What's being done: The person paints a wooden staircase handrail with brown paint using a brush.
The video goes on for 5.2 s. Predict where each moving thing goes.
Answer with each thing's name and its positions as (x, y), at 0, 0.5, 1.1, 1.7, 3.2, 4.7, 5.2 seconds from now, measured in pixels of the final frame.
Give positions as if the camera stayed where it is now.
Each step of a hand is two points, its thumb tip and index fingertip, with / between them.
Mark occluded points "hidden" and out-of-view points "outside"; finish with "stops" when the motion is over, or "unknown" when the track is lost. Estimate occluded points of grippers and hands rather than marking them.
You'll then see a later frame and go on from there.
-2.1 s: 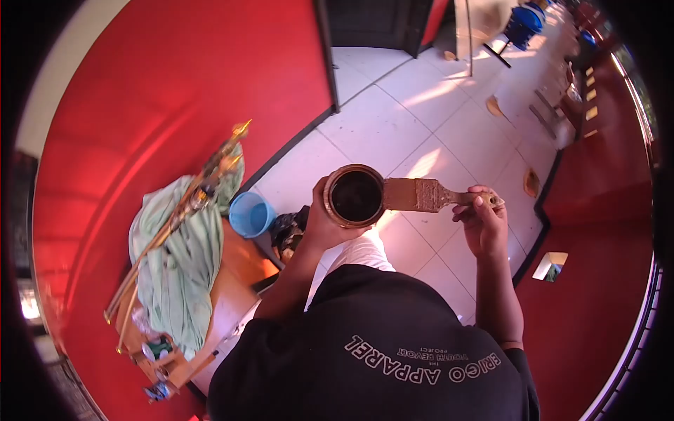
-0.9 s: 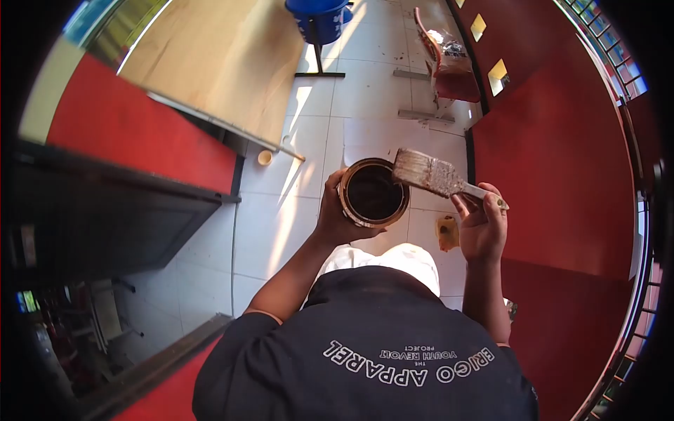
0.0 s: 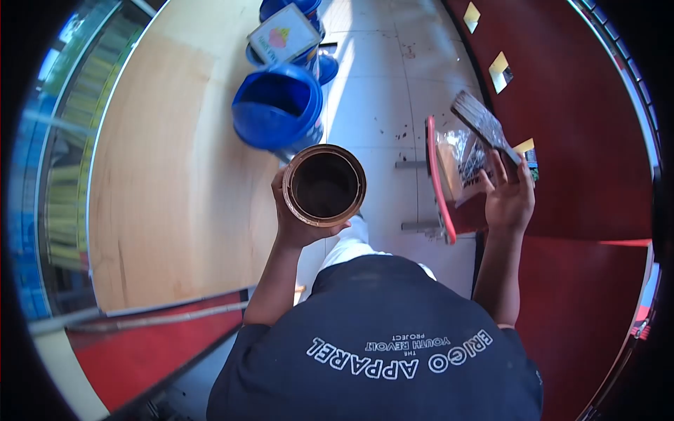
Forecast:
open can of brown paint: (324, 186) (321, 5) outside outside outside outside outside
wooden-handled paintbrush: (493, 133) (462, 17) outside outside outside hidden hidden
left hand: (352, 226)/(293, 165) (336, 28)/outside outside outside outside outside outside
right hand: (528, 167)/(518, 152) (488, 24)/(483, 21) outside outside outside outside outside

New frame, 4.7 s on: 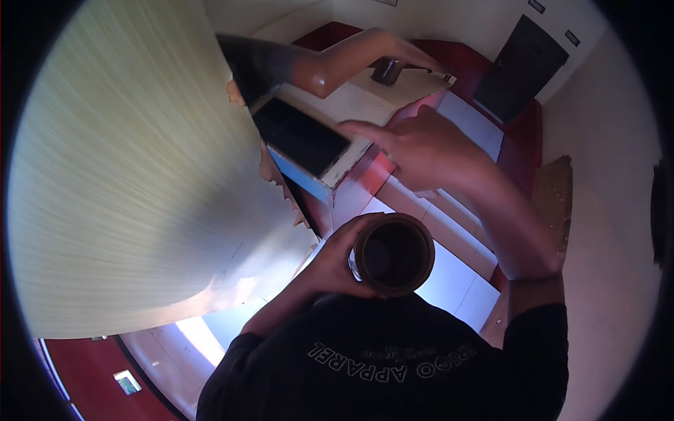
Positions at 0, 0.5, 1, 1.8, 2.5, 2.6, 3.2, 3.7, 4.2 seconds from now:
open can of brown paint: (392, 254) (391, 251) (390, 249) (483, 221) (505, 207) (502, 202) (499, 191) (517, 188) (515, 161)
wooden-handled paintbrush: hidden hidden hidden (542, 209) (513, 204) (513, 201) (510, 190) (525, 186) (522, 159)
left hand: (380, 296)/(385, 217) (381, 297)/(387, 213) (379, 294)/(385, 212) (479, 255)/(474, 197) (504, 237)/(495, 185) (503, 234)/(493, 182) (499, 235)/(486, 172) (351, 107)/(286, 120) (295, 114)/(238, 120)
right hand: (407, 161)/(347, 124) (403, 183)/(343, 147) (426, 171)/(376, 135) (564, 225)/(566, 222) (530, 219)/(539, 204) (528, 221)/(538, 197) (495, 232)/(508, 179) (514, 223)/(522, 174) (514, 187)/(519, 151)

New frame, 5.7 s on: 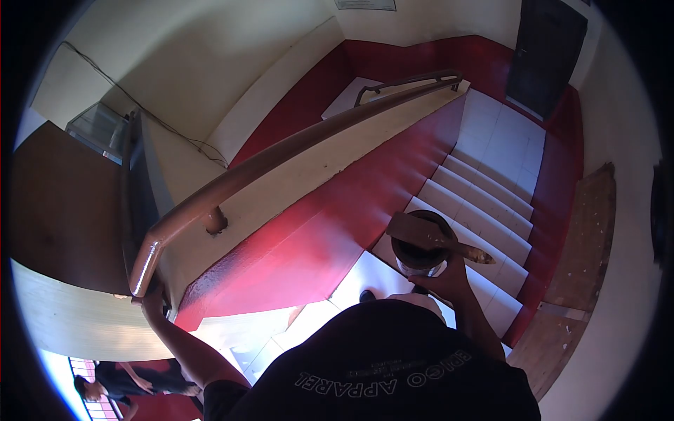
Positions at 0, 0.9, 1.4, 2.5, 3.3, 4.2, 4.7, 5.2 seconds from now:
open can of brown paint: (421, 244) (419, 245) (413, 241) (359, 263) (390, 256) (537, 241) (525, 182) (520, 152)
wooden-handled paintbrush: (436, 240) (432, 240) (426, 235) (373, 257) (405, 252) (549, 243) (535, 184) (527, 154)
left hand: (161, 287)/(140, 294) (160, 293)/(141, 304) (168, 306)/(145, 311) (160, 293)/(143, 303) (130, 330)/(126, 331) (407, 242)/(398, 210) (442, 186)/(439, 166) (517, 167)/(513, 138)
right hand: (410, 282)/(436, 227) (408, 282)/(432, 227) (401, 279)/(423, 220) (344, 298)/(373, 244) (374, 291)/(404, 248) (518, 267)/(546, 238) (511, 193)/(529, 181) (512, 165)/(523, 150)

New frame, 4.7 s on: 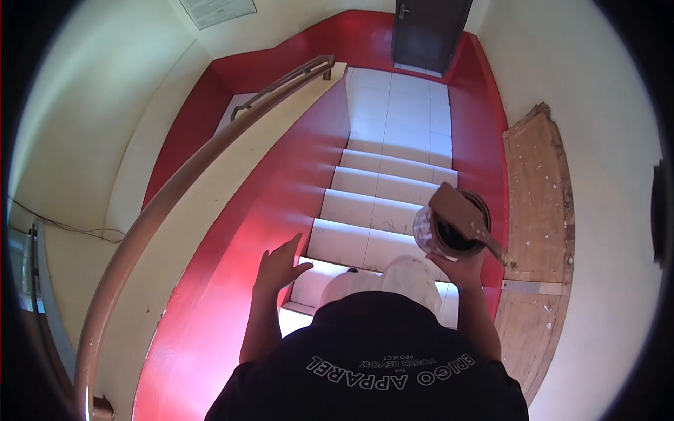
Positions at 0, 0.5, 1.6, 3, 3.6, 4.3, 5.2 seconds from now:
open can of brown paint: (453, 226) (430, 154) (392, 86) (381, 59) (350, 42) (337, 41) (317, 54)
wooden-handled paintbrush: (472, 224) (442, 153) (399, 86) (383, 55) (357, 34) (333, 33) (310, 44)
left hand: (311, 266)/(299, 233) (431, 185)/(413, 134) (396, 97)/(386, 82) (384, 63)/(374, 57) (355, 45)/(344, 42) (342, 40)/(334, 43) (323, 54)/(314, 57)
right hand: (428, 257)/(458, 219) (421, 181)/(434, 147) (407, 100)/(407, 83) (388, 54)/(387, 53) (360, 32)/(359, 31) (333, 29)/(333, 30) (310, 38)/(306, 39)

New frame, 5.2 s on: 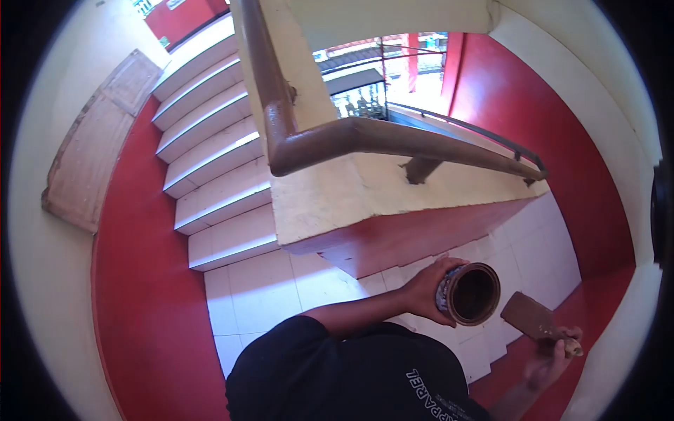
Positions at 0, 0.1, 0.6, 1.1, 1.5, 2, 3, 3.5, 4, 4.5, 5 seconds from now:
open can of brown paint: (469, 294) (469, 288) (459, 275) (459, 275) (457, 272) (463, 271) (363, 310) (217, 259) (211, 215) (215, 210) (220, 209)
wooden-handled paintbrush: (541, 324) (542, 312) (509, 268) (480, 262) (489, 263) (519, 283) (477, 271) (396, 175) (401, 103) (369, 100) (344, 70)
left hand: (450, 323)/(464, 261) (452, 320)/(460, 256) (457, 308)/(447, 247) (453, 305)/(442, 244) (448, 299)/(442, 241) (451, 297)/(451, 242) (374, 356)/(343, 282) (230, 293)/(214, 240) (215, 243)/(212, 206) (221, 239)/(217, 203) (228, 238)/(219, 201)
right hand: (561, 344)/(572, 327) (563, 332)/(576, 314) (517, 275)/(525, 259) (480, 267)/(486, 255) (499, 268)/(506, 259) (538, 283)/(547, 274) (499, 277)/(494, 271) (439, 185)/(432, 167) (420, 92)/(422, 78) (383, 79)/(382, 65) (349, 37)/(356, 33)

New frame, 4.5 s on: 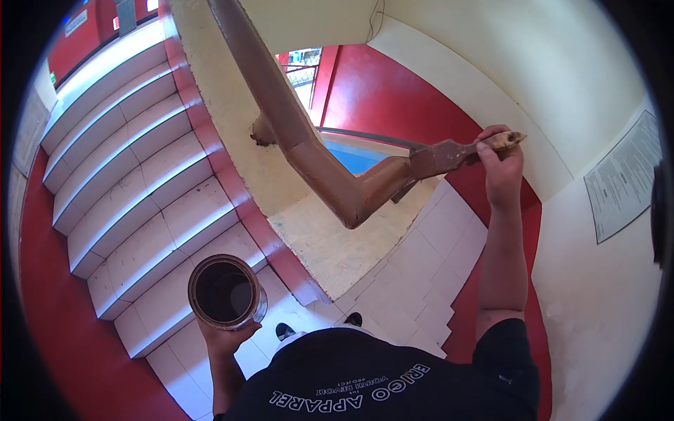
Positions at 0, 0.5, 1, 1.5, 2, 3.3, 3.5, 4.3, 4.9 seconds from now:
open can of brown paint: (226, 293) (235, 289) (233, 289) (228, 290) (224, 287) (217, 334) (212, 313) (174, 236) (183, 244)
wooden-handled paintbrush: (462, 155) (447, 128) (419, 147) (421, 220) (409, 209) (392, 269) (395, 277) (312, 228) (376, 230)
left hand: (260, 325)/(219, 283) (268, 319)/(222, 279) (268, 319)/(216, 279) (261, 321)/(208, 280) (253, 321)/(204, 273) (253, 363)/(207, 324) (241, 345)/(204, 302) (174, 276)/(176, 222) (182, 283)/(185, 227)
right hand: (479, 143)/(482, 134) (465, 107)/(464, 103) (444, 122)/(442, 117) (450, 219)/(459, 203) (440, 213)/(452, 199) (418, 291)/(436, 280) (409, 305)/(429, 299) (319, 252)/(328, 254) (401, 240)/(411, 239)

